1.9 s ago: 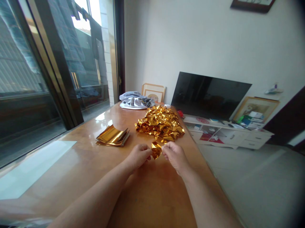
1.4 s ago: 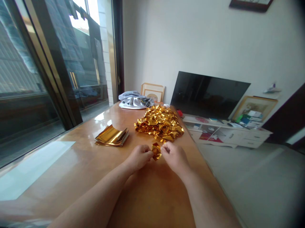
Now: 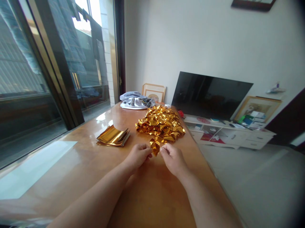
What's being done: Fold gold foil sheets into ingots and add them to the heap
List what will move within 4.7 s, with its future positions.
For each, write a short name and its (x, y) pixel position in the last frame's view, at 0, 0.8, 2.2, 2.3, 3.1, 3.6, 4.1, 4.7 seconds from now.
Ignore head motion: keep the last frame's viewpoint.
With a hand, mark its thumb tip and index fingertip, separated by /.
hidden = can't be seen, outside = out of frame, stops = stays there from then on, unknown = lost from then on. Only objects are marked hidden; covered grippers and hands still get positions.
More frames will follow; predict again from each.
gold foil ingot: (155, 148) (155, 149) (158, 148) (159, 147) (157, 150) (158, 151) (156, 155) (157, 158)
right hand: (162, 149)/(163, 155) (162, 151)/(163, 155) (165, 151)/(167, 156) (165, 151)/(167, 155) (160, 153)/(162, 156) (161, 156)/(163, 158) (161, 154)/(163, 158) (164, 154)/(164, 158)

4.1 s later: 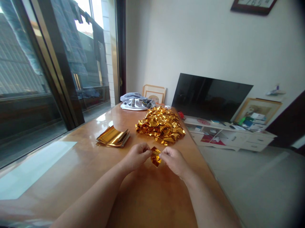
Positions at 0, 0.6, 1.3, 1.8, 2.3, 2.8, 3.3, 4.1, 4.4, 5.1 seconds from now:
gold foil ingot: (156, 156) (157, 159) (152, 147) (143, 141) (137, 137) (143, 131) (151, 130) hidden hidden hidden
left hand: (152, 153)/(150, 156) (152, 154)/(151, 159) (149, 146)/(146, 151) (141, 144)/(143, 145) (141, 141)/(139, 144) (140, 131)/(140, 133) (152, 132)/(149, 133) (158, 132)/(157, 133) (152, 136)/(152, 135) (155, 136)/(156, 134)
right hand: (161, 155)/(163, 159) (164, 155)/(164, 159) (165, 149)/(165, 155) (160, 154)/(160, 160) (158, 157)/(159, 161) (157, 157)/(158, 161) (158, 156)/(157, 160) (158, 157)/(157, 160) (158, 157)/(158, 161) (178, 141)/(176, 144)

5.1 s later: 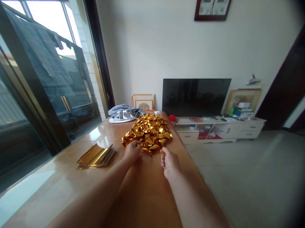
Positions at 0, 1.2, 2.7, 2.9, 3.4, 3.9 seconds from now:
gold foil ingot: hidden hidden hidden (145, 152) (141, 152) (144, 139)
left hand: (142, 146)/(143, 145) (151, 152)/(147, 148) (138, 154)/(137, 150) (142, 155)/(140, 150) (139, 153)/(139, 152) (145, 143)/(146, 140)
right hand: (163, 148)/(161, 152) (165, 146)/(164, 150) (154, 151)/(153, 153) (152, 153)/(153, 153) (156, 151)/(156, 150) (162, 147)/(161, 150)

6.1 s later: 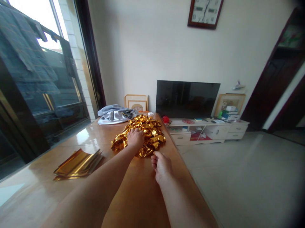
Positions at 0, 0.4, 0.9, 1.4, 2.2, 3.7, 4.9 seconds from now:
gold foil ingot: hidden (141, 136) (136, 156) (131, 157) (131, 161) (134, 161) (131, 158)
left hand: (145, 135)/(145, 136) (142, 136)/(142, 136) (129, 156)/(132, 159) (120, 155)/(130, 159) (125, 159)/(131, 159) (127, 162)/(132, 162) (124, 159)/(127, 162)
right hand: (155, 150)/(155, 150) (154, 151)/(153, 154) (142, 155)/(138, 155) (138, 160)/(138, 155) (140, 165)/(138, 160) (141, 161)/(142, 162) (139, 159)/(139, 162)

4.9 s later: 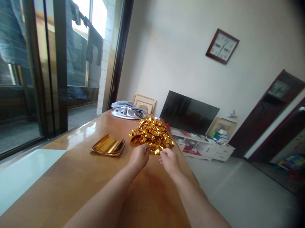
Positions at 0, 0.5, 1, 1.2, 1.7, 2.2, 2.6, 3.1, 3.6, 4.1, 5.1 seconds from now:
gold foil sheet with white back: hidden hidden hidden hidden hidden hidden hidden (110, 142) (107, 139) (126, 132) (153, 157)
left hand: (150, 150)/(151, 152) (149, 150)/(151, 148) (136, 137)/(136, 139) (128, 134)/(128, 133) (110, 131)/(109, 130) (124, 140)/(121, 143) (121, 144)/(118, 148) (121, 142)/(116, 148) (118, 142)/(116, 146) (126, 136)/(124, 138) (155, 152)/(152, 153)
right hand: (162, 152)/(161, 155) (162, 154)/(163, 158) (169, 142)/(169, 144) (168, 140)/(167, 142) (166, 144)/(165, 146) (167, 150)/(166, 155) (167, 150)/(165, 155) (165, 150)/(164, 156) (165, 150)/(164, 155) (166, 150)/(164, 155) (161, 153)/(158, 151)

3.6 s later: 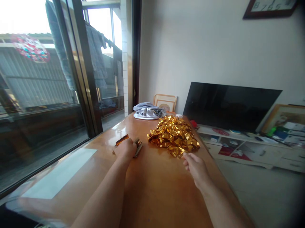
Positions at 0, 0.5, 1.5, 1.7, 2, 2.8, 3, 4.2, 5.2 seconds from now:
gold foil sheet with white back: (125, 139) (140, 133) (167, 161) (173, 157) (173, 162) (170, 162) (169, 162) (174, 160) (165, 166)
left hand: (135, 143)/(134, 146) (139, 137)/(138, 138) (168, 155)/(166, 155) (172, 160)/(169, 161) (171, 157)/(168, 165) (163, 153)/(161, 153) (162, 153)/(161, 153) (166, 157)/(165, 155) (157, 177)/(160, 180)
right hand: (184, 153)/(184, 159) (185, 153)/(183, 158) (178, 156)/(175, 153) (185, 150)/(179, 154) (187, 149)/(181, 155) (187, 149)/(180, 154) (183, 151)/(180, 155) (181, 154)/(178, 155) (173, 167)/(169, 167)

